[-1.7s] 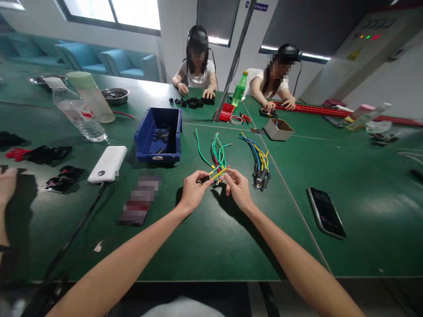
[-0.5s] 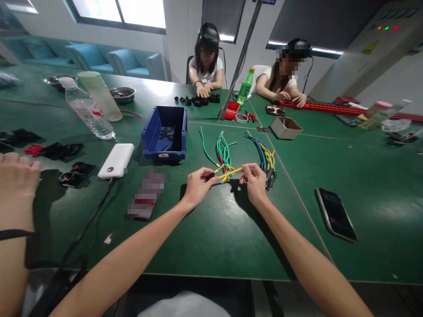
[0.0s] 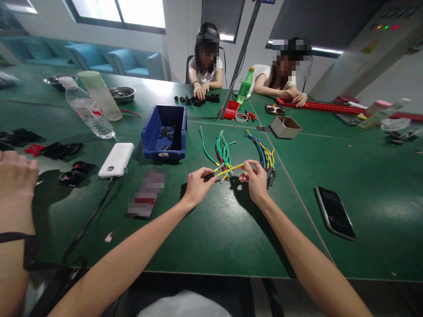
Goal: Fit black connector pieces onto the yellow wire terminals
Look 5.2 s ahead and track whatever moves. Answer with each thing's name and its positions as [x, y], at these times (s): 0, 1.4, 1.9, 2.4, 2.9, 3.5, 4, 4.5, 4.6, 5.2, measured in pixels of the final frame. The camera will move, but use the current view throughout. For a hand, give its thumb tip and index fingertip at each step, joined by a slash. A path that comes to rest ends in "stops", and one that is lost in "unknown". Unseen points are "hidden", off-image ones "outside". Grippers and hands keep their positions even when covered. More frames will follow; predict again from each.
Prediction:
right hand: [247, 163]/[246, 164] [255, 161]/[254, 160] [257, 161]/[257, 160] [255, 162]/[254, 161] [249, 165]/[249, 164] [248, 166]/[247, 165] stops

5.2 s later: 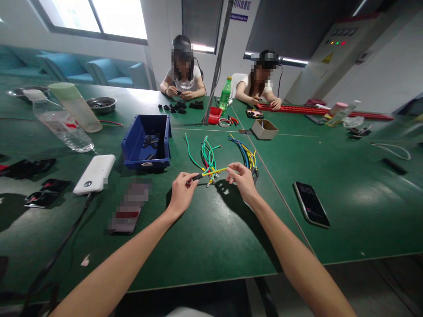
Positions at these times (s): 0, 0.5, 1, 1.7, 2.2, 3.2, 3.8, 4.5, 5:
yellow wire with terminal: [218, 171] [219, 171] [219, 171] [218, 173] [219, 172] [227, 173] [227, 174] [223, 168] [260, 155]
black connector sleeve: [197, 177] [198, 177] [199, 178] [199, 179] [200, 181] [207, 186] [210, 186] [214, 183] [253, 176]
left hand: [198, 180]/[200, 175] [199, 181]/[199, 177] [200, 183]/[200, 178] [200, 183]/[201, 178] [202, 185]/[203, 179] [211, 192]/[212, 185] [210, 190]/[212, 187] [210, 189]/[210, 186] [209, 196]/[215, 194]
right hand: [227, 169]/[228, 168] [228, 169]/[228, 168] [228, 169]/[228, 169] [227, 169]/[228, 171] [227, 171]/[227, 167] [211, 184]/[212, 182] [211, 186]/[212, 182] [215, 175]/[220, 162] [253, 165]/[255, 156]

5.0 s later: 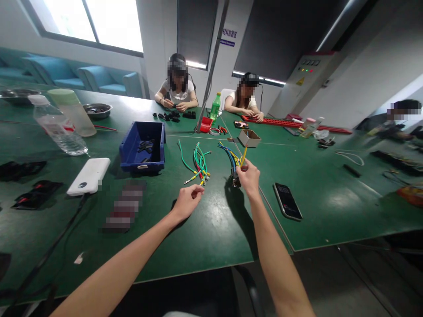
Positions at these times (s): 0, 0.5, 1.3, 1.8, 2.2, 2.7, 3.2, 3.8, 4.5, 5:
yellow-green wire with terminal: hidden hidden [197, 174] [197, 174] [195, 173] [194, 171] [198, 183] [199, 186] [211, 174] [212, 168]
left hand: [201, 194]/[206, 192] [202, 197]/[207, 197] [187, 185]/[189, 179] [186, 185]/[187, 186] [181, 179]/[183, 179] [177, 173]/[178, 174] [190, 188]/[192, 187] [188, 196]/[190, 194] [194, 191]/[197, 190] [196, 191]/[198, 188]
right hand: [238, 167]/[240, 160] [239, 171]/[239, 171] [232, 165]/[232, 166] [200, 183]/[202, 179] [200, 184]/[201, 178] [203, 179]/[209, 179] [197, 188]/[192, 181] [198, 190]/[192, 190] [197, 197]/[197, 182] [205, 179]/[218, 162]

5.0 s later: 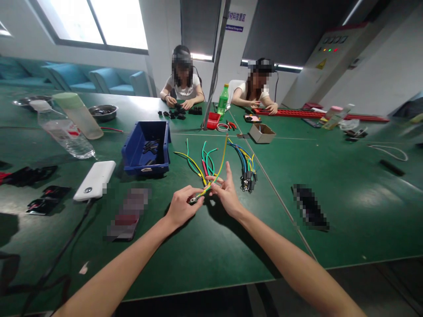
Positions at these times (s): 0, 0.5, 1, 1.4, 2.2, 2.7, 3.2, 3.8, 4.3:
yellow-green wire with terminal: [219, 171] [222, 173] [222, 173] [222, 171] [220, 172] [219, 182] [219, 180] [216, 185] [218, 181]
black connector sleeve: hidden hidden hidden hidden hidden hidden hidden [156, 151] [167, 153]
left hand: [202, 197]/[205, 194] [200, 194]/[201, 193] [202, 194]/[200, 193] [203, 191]/[203, 193] [194, 193]/[195, 199] [174, 165]/[181, 159] unknown
right hand: [212, 184]/[227, 163] [211, 184]/[215, 177] [210, 186]/[214, 181] [211, 183]/[214, 179] [201, 191]/[206, 187] [215, 181]/[217, 180] [216, 179]/[216, 176] [215, 178]/[213, 174] [211, 182]/[219, 168]

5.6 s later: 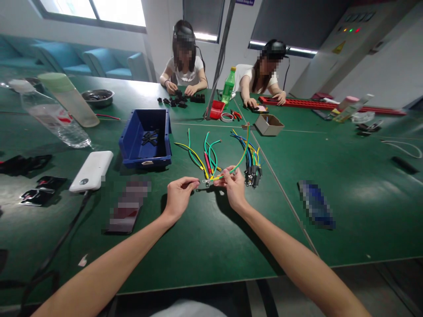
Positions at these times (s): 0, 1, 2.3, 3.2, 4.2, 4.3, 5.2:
right hand: [225, 169]/[228, 171] [222, 172]/[227, 172] [220, 173]/[223, 174] [217, 176]/[222, 175] [218, 174]/[222, 173] [218, 174]/[222, 173] [216, 177]/[221, 175]

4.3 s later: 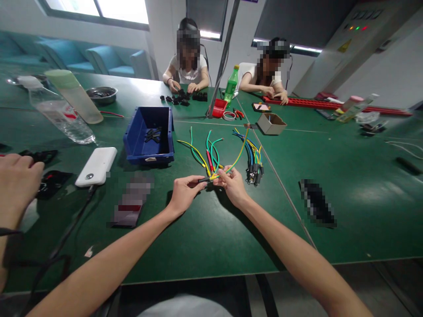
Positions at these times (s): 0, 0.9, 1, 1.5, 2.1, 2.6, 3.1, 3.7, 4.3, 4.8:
yellow-green wire with terminal: [237, 160] [243, 162] [243, 161] [242, 161] [242, 159] [243, 161] [244, 162] [238, 156] [230, 152] [233, 141]
black connector sleeve: [203, 180] [202, 180] [203, 180] [204, 178] [204, 177] [204, 178] [204, 178] [208, 180] stops
left hand: [207, 184]/[206, 179] [207, 184]/[206, 179] [207, 184]/[206, 179] [203, 181]/[205, 176] [203, 180]/[204, 176] [200, 180]/[205, 178] [199, 181]/[204, 179] [204, 184]/[207, 182] stops
right hand: [221, 171]/[224, 171] [219, 174]/[224, 173] [218, 174]/[223, 172] [218, 174]/[223, 172] [219, 173]/[224, 171] [219, 173]/[224, 172] [218, 173]/[225, 172] [219, 174]/[219, 170] [213, 180]/[220, 161] [220, 172]/[228, 157]

